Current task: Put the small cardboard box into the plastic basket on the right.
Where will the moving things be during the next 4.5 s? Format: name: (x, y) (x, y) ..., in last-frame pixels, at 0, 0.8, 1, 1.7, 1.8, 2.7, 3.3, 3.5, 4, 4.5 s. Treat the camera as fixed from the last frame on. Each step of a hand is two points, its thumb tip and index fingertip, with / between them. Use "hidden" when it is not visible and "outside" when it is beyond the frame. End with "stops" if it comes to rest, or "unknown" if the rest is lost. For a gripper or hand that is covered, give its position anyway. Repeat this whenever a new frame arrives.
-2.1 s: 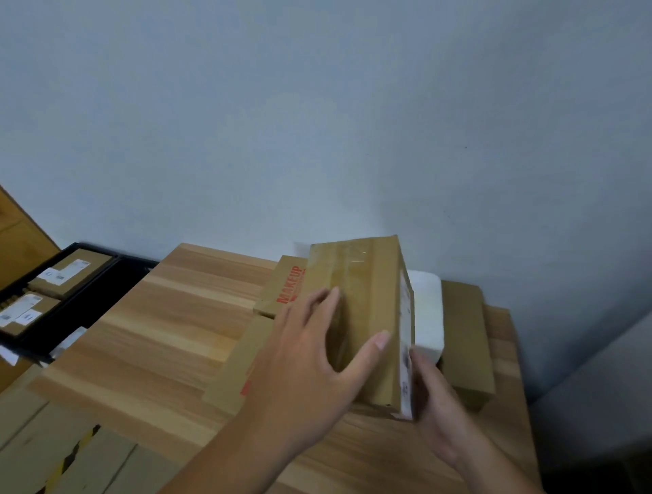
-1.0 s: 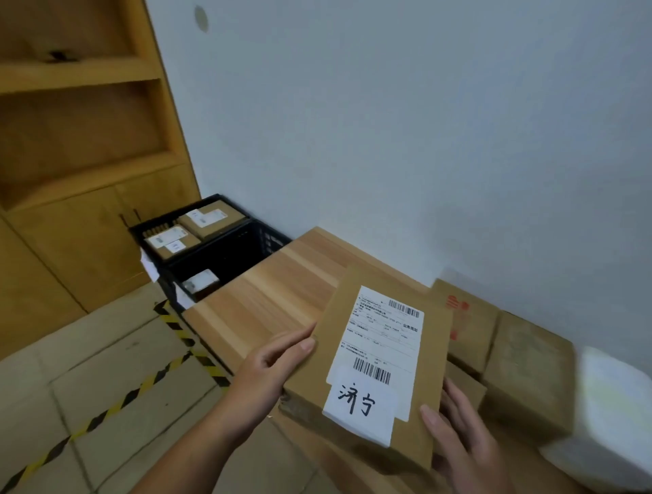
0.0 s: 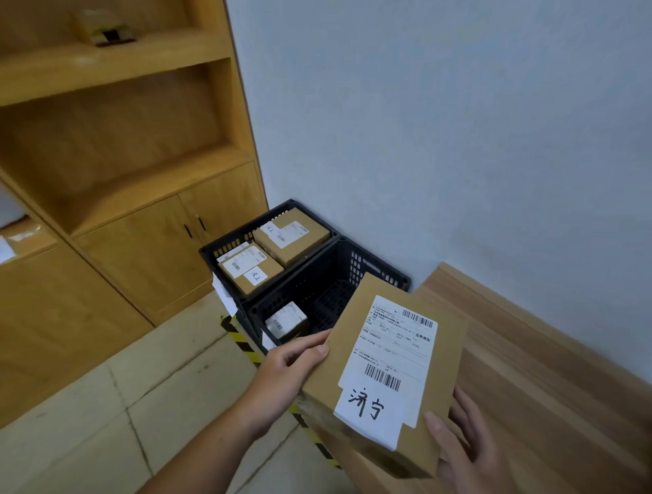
cardboard box with shipping label: (385, 369) (299, 275) (307, 275) (318, 317) (319, 320) (320, 342) (319, 330) (319, 330) (319, 330) hidden
left hand: (324, 342)/(335, 329) (266, 259)/(276, 249) (274, 255)/(286, 253) (291, 307)/(298, 300) (293, 312)/(298, 304) (311, 345)/(308, 343) (306, 309)/(311, 303) (309, 301)/(317, 295) (389, 374)/(408, 362) outside
right hand: (426, 424)/(445, 384) (308, 303)/(338, 287) (325, 301)/(343, 282) (324, 335)/(341, 332) (324, 338)/(341, 337) (313, 362)/(332, 366) (318, 330)/(337, 329) (325, 317)/(350, 315) (429, 472)/outside outside

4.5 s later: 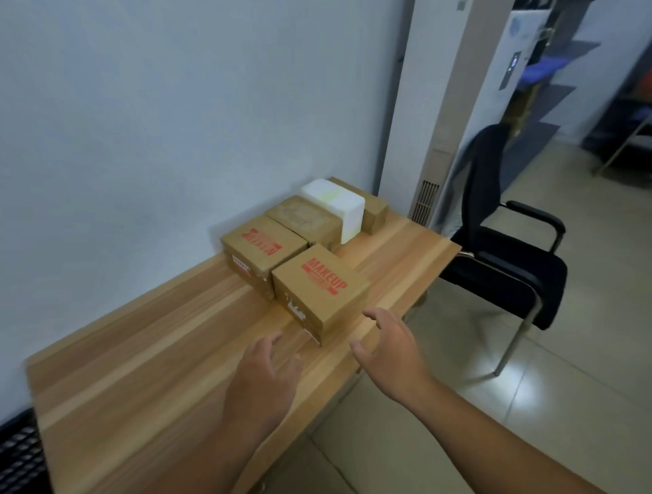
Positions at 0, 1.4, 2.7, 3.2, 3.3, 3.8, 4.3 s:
cardboard box with red MAKEUP print: (319, 288) (317, 300) (327, 252) (339, 244) (344, 238) (326, 223) (321, 230)
left hand: (298, 346)/(282, 324) (308, 285)/(295, 286) (310, 264)/(314, 259) (327, 228)/(313, 222) (331, 202)/(315, 192) (364, 171)/(322, 175) (318, 208)/(301, 211)
right hand: (352, 334)/(364, 304) (335, 269)/(333, 263) (354, 233)/(336, 248) (366, 233)/(344, 241) (364, 222)/(344, 234) (358, 202)/(343, 218) (358, 195)/(349, 196)

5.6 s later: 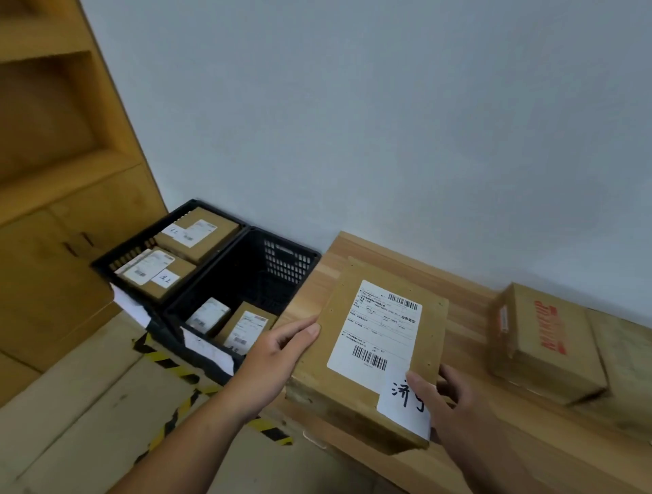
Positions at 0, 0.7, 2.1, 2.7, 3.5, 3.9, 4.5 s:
cardboard box with red MAKEUP print: (372, 354) (259, 283) (236, 315) (245, 307) stops
left hand: (311, 324)/(318, 312) (209, 264)/(220, 260) (208, 316)/(218, 303) (215, 296)/(221, 281) (310, 278)/(308, 270) (357, 325)/(354, 312) (570, 374)/(552, 354)
right hand: (406, 369)/(410, 357) (280, 290)/(286, 278) (234, 328)/(253, 326) (229, 305)/(251, 291) (352, 297)/(365, 281) (428, 360)/(445, 341) (643, 407)/outside

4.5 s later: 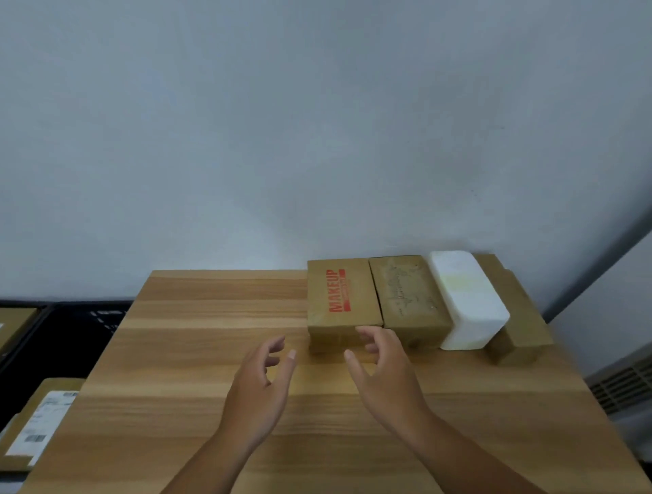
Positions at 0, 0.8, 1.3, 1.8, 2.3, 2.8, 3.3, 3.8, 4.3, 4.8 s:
MAKEUP cardboard box with torn sticker: (342, 300) (342, 300) (341, 297) (335, 296) (328, 272) (336, 273) (359, 258) (354, 257) (346, 284) (268, 332)
left hand: (290, 349)/(284, 333) (319, 304)/(302, 296) (314, 305)/(295, 299) (302, 307)/(302, 296) (298, 283)/(289, 269) (304, 296)/(300, 287) (315, 292)/(313, 283) (315, 269)/(318, 232) (318, 298)/(303, 284) (188, 360)/(200, 336)
right hand: (347, 349)/(356, 325) (356, 321)/(373, 303) (354, 309)/(375, 294) (351, 308)/(372, 296) (346, 287)/(362, 278) (382, 270)/(399, 273) (395, 284)/(373, 285) (394, 277)/(374, 278) (368, 310)/(367, 302) (279, 361)/(285, 344)

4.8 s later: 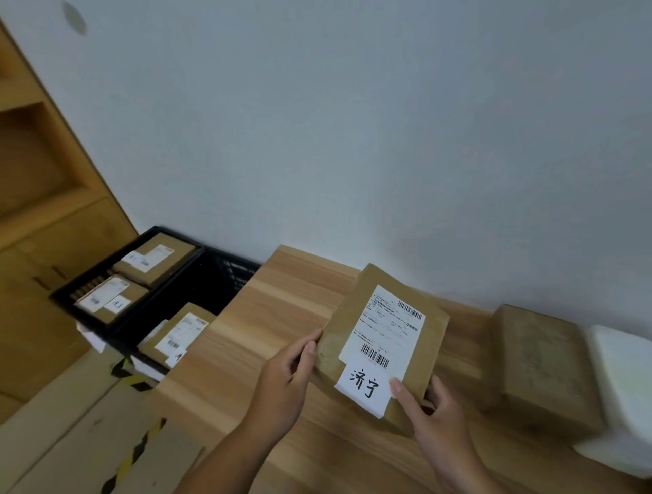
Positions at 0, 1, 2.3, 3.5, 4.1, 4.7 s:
MAKEUP cardboard box with torn sticker: (382, 346) (150, 293) (211, 259) (228, 303) (224, 299) (224, 299)
left hand: (313, 346)/(328, 329) (99, 300)/(110, 290) (184, 267)/(189, 259) (211, 301)/(213, 306) (157, 265)/(166, 259) (161, 295)/(180, 276)
right hand: (394, 384)/(400, 368) (168, 320)/(189, 306) (213, 275)/(233, 269) (233, 319)/(241, 319) (184, 271)/(199, 263) (174, 314)/(206, 295)

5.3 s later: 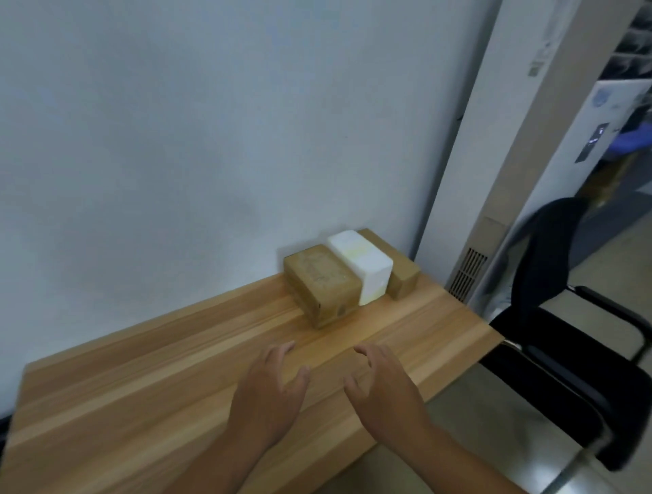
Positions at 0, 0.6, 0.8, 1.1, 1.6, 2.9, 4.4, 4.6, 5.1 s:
worn, scuffed cardboard box: (322, 283) (322, 283) (322, 283) (322, 283) (316, 285) (338, 249) (308, 293) (278, 318) (145, 430)
left hand: (309, 359)/(297, 335) (319, 287)/(307, 281) (313, 281)/(301, 278) (319, 269)/(300, 261) (316, 279)/(298, 283) (321, 258)/(327, 258) (289, 298)/(285, 284) (244, 336)/(238, 323) outside
right hand: (348, 366)/(355, 336) (362, 295)/(362, 280) (346, 285)/(346, 276) (336, 280)/(337, 268) (330, 279)/(342, 264) (359, 254)/(347, 258) (334, 282)/(326, 277) (303, 312)/(295, 299) (159, 443)/(158, 407)

